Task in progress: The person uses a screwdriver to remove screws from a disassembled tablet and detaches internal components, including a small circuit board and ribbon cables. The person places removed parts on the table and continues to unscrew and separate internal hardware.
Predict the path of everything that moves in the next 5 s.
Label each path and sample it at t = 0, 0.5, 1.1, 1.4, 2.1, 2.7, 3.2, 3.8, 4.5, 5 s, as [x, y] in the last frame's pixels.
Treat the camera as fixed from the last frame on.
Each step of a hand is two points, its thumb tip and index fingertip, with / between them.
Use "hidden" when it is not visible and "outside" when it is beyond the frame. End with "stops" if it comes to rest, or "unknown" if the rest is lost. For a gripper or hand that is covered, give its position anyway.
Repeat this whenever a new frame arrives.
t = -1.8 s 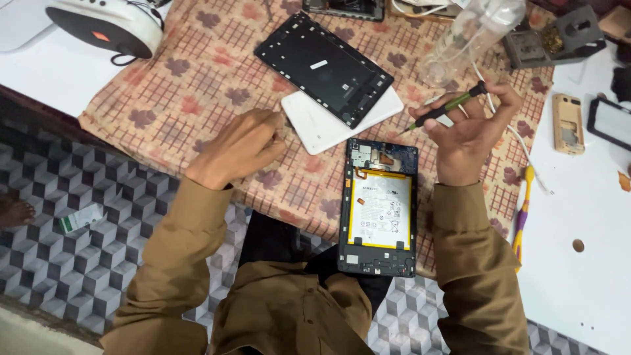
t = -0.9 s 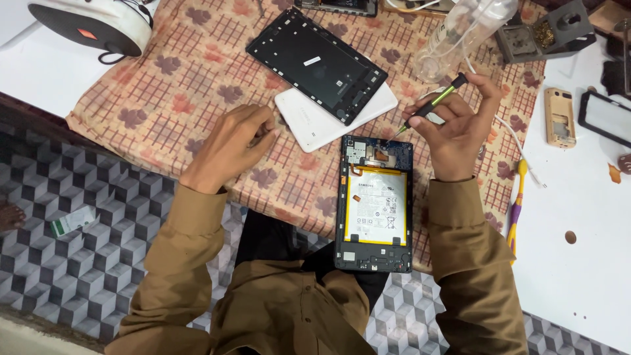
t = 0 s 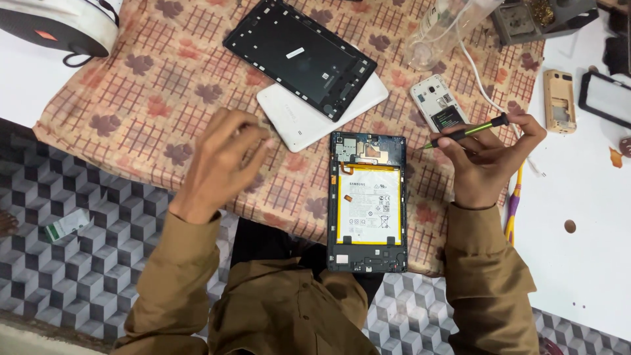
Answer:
black and green screwdriver: [465, 132] [453, 139] [429, 154] [432, 153] [401, 162] [394, 174] [370, 189] [385, 189] [370, 189] [428, 146]
left hand: [268, 144]/[265, 139] [343, 203]/[343, 181] [335, 190]/[334, 165] [324, 176]/[337, 162] [347, 181]/[336, 160] [340, 176]/[334, 165] [342, 177]/[332, 168] [342, 179]/[332, 177] stops
right hand: [446, 137]/[502, 123] [436, 141]/[492, 134] [411, 157]/[451, 144] [417, 157]/[456, 142] [391, 162]/[420, 152] [386, 177]/[407, 169] [371, 195]/[379, 200] [384, 191]/[397, 196] [373, 200]/[378, 194] [423, 142]/[466, 126]

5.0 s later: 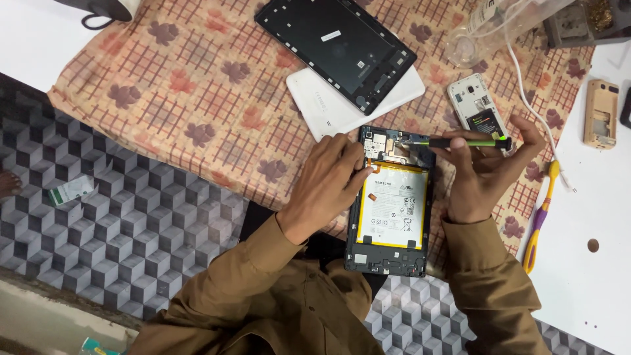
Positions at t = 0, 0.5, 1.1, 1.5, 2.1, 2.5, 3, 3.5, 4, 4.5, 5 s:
black and green screwdriver: [461, 143] [453, 141] [432, 160] [440, 142] [425, 157] [459, 145] [461, 143] [461, 142] [466, 142] [474, 143] [461, 151]
left hand: [368, 171]/[356, 162] [368, 171]/[360, 156] [367, 170]/[362, 150] [366, 169]/[363, 151] [366, 172]/[363, 148] [371, 168]/[367, 153] [353, 161]/[367, 153] [361, 149]/[370, 144] [384, 137]/[375, 140] [384, 141]/[385, 142] [382, 143]/[383, 143]
right hand: [456, 138]/[506, 125] [442, 137]/[482, 122] [422, 154]/[444, 148] [438, 135]/[463, 123] [420, 157]/[445, 145] [456, 139]/[492, 129] [456, 136]/[491, 127] [455, 137]/[490, 129] [460, 134]/[494, 127] [467, 136]/[501, 127] [455, 147]/[481, 140]

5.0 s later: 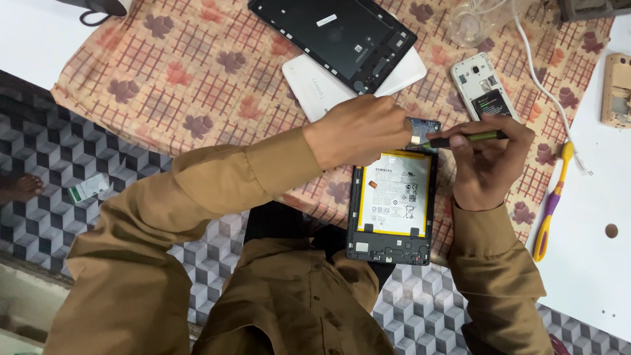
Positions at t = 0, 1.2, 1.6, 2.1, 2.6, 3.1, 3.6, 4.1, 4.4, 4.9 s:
black and green screwdriver: [463, 139] [461, 134] [455, 133] [448, 134] [442, 129] [445, 126] [440, 128] [442, 126] stops
left hand: [382, 133]/[383, 133] [367, 173]/[362, 142] stops
right hand: [458, 135]/[484, 126] [433, 141]/[497, 118] [433, 139]/[490, 118] [430, 142]/[482, 120] [425, 140]/[465, 114] [425, 140]/[466, 114] [404, 158]/[459, 116] [423, 134]/[471, 106] [416, 137]/[472, 109] [427, 138]/[465, 111]

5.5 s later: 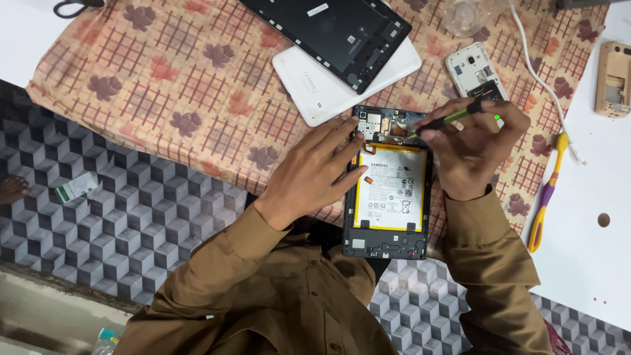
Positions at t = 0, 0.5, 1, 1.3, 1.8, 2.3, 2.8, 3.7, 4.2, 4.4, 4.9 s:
black and green screwdriver: [447, 119] [465, 118] [464, 115] [464, 114] [485, 113] [471, 119] [466, 121] [457, 123] [472, 114] [473, 114] [455, 100]
left hand: [363, 169]/[357, 138] [362, 169]/[358, 139] [397, 156]/[395, 128] [395, 146]/[397, 142] [297, 131]/[305, 124] [276, 114]/[276, 103] [276, 113]/[277, 102] [275, 115]/[276, 101] [290, 119]/[286, 101] [332, 148]/[332, 133] [363, 183]/[362, 158]
right hand: [426, 130]/[482, 107] [446, 124]/[511, 103] [443, 126]/[512, 100] [442, 123]/[513, 97] [458, 118]/[537, 98] [451, 126]/[515, 106] [447, 131]/[507, 112] [438, 135]/[491, 115] [443, 122]/[517, 94] [443, 123]/[514, 99] [430, 108]/[490, 87]

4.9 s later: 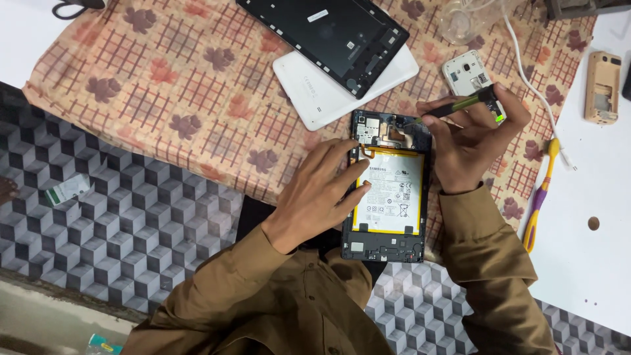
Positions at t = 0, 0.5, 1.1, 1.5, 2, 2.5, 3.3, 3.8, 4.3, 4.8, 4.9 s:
black and green screwdriver: [456, 106] [465, 106] [477, 104] stops
left hand: [365, 188]/[363, 163] [373, 166]/[373, 149] [376, 122]/[389, 114] [371, 125]/[381, 122] [338, 135]/[348, 131] [342, 136]/[350, 133] [353, 110]/[358, 116] [365, 120]/[358, 126] [363, 119]/[362, 120] [376, 122]/[388, 121] [375, 122]/[384, 123]
right hand: [431, 113]/[491, 93] [437, 111]/[506, 91] [444, 109]/[519, 91] [449, 107]/[523, 90] [451, 111]/[523, 93] stops

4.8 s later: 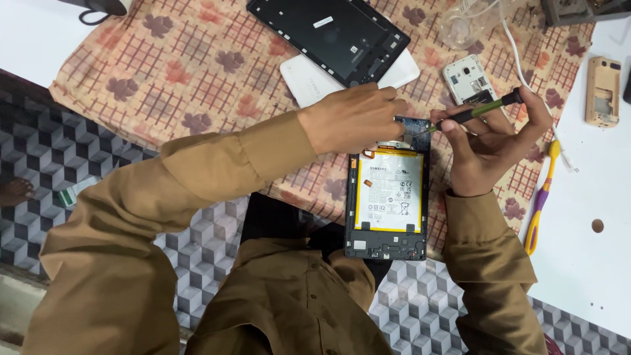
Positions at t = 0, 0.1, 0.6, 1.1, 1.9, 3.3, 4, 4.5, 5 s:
black and green screwdriver: [474, 111] [474, 111] [474, 113] [477, 112] [474, 114] [454, 126] [450, 134] stops
small circuit board with metal bracket: hidden hidden hidden hidden [281, 143] [294, 147] stops
left hand: [376, 130]/[387, 130] [374, 130]/[383, 131] [368, 131]/[379, 133] [380, 110]/[391, 114] [294, 141]/[307, 128] [371, 216]/[369, 202] [369, 214]/[371, 201] stops
right hand: [445, 120]/[514, 99] [445, 120]/[513, 99] [446, 119]/[513, 100] [448, 119]/[517, 98] [446, 119]/[516, 99] [451, 132]/[463, 121] [371, 148]/[367, 137] [370, 144]/[370, 139] [375, 168]/[371, 161]

